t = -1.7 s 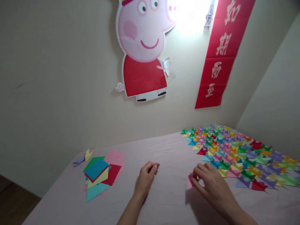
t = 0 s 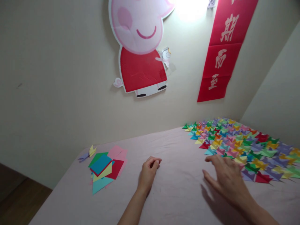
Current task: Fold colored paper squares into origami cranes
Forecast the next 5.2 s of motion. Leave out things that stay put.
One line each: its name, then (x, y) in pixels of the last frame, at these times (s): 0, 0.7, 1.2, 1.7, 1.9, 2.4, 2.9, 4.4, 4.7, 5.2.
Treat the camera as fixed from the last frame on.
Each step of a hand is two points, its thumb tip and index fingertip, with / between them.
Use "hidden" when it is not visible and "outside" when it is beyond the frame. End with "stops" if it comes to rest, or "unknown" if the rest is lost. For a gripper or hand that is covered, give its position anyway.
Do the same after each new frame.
left hand: (159, 160)/(163, 161) (144, 165)/(146, 157) (101, 172)/(100, 164) (100, 170)/(100, 166) (100, 171)/(100, 167) (102, 172)/(101, 166) (106, 171)/(108, 167) (112, 171)/(113, 169) (117, 173)/(118, 164) (115, 166)/(116, 169)
right hand: (206, 170)/(206, 163) (157, 173)/(156, 177) stops

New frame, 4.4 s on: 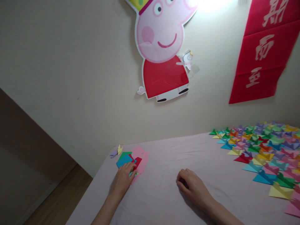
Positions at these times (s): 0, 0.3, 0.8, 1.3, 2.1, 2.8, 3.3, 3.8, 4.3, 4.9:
pink paper square: (140, 154) (140, 154) (140, 155) (142, 156) (197, 182) (194, 181) (195, 180) (195, 180) (197, 180) (193, 183)
left hand: (136, 169)/(137, 169) (141, 173)/(141, 165) (138, 166)/(139, 168) (144, 166)/(144, 169) (196, 212)/(195, 187) (200, 209)/(197, 188) (202, 207)/(197, 186) (208, 211)/(198, 186) (206, 208)/(199, 187) (196, 211)/(188, 194)
right hand: (180, 182)/(179, 185) (180, 181)/(179, 185) (181, 182)/(179, 185) (181, 180)/(178, 180) (202, 184)/(205, 194) (196, 175)/(198, 178) (196, 173)/(197, 178) (195, 173)/(197, 177) (201, 181)/(199, 175) (211, 176)/(208, 172)

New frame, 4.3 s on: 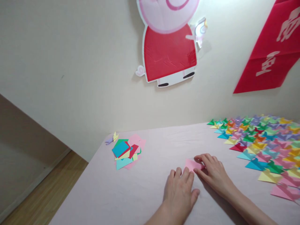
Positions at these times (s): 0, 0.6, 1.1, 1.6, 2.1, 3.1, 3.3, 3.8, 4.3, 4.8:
pink paper square: (193, 166) (189, 169) (186, 168) (187, 171) (187, 171) (187, 171) (185, 169) (189, 171) (186, 169) (186, 163)
left hand: (200, 191)/(194, 172) (190, 194)/(184, 179) (180, 194)/(178, 182) (179, 140)/(177, 137) (175, 141)/(178, 141) (175, 142)/(175, 138) (167, 153)/(169, 142) (176, 179)/(183, 156) (190, 191)/(188, 176) (184, 178)/(184, 162)
right hand: (197, 167)/(195, 162) (206, 163)/(203, 159) (192, 168)/(189, 160) (180, 178)/(177, 176) (144, 199)/(148, 206) (171, 144)/(169, 143) (192, 165)/(185, 151) (194, 168)/(183, 165) (196, 175)/(193, 178) (191, 161)/(192, 165)

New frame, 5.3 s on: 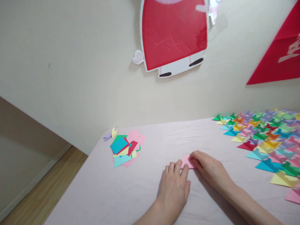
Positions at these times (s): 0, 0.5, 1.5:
left hand: (189, 181)/(188, 166) (191, 182)/(190, 166) (191, 181)/(188, 172)
right hand: (193, 158)/(192, 163) (193, 158)/(192, 163) (195, 165)/(191, 161)

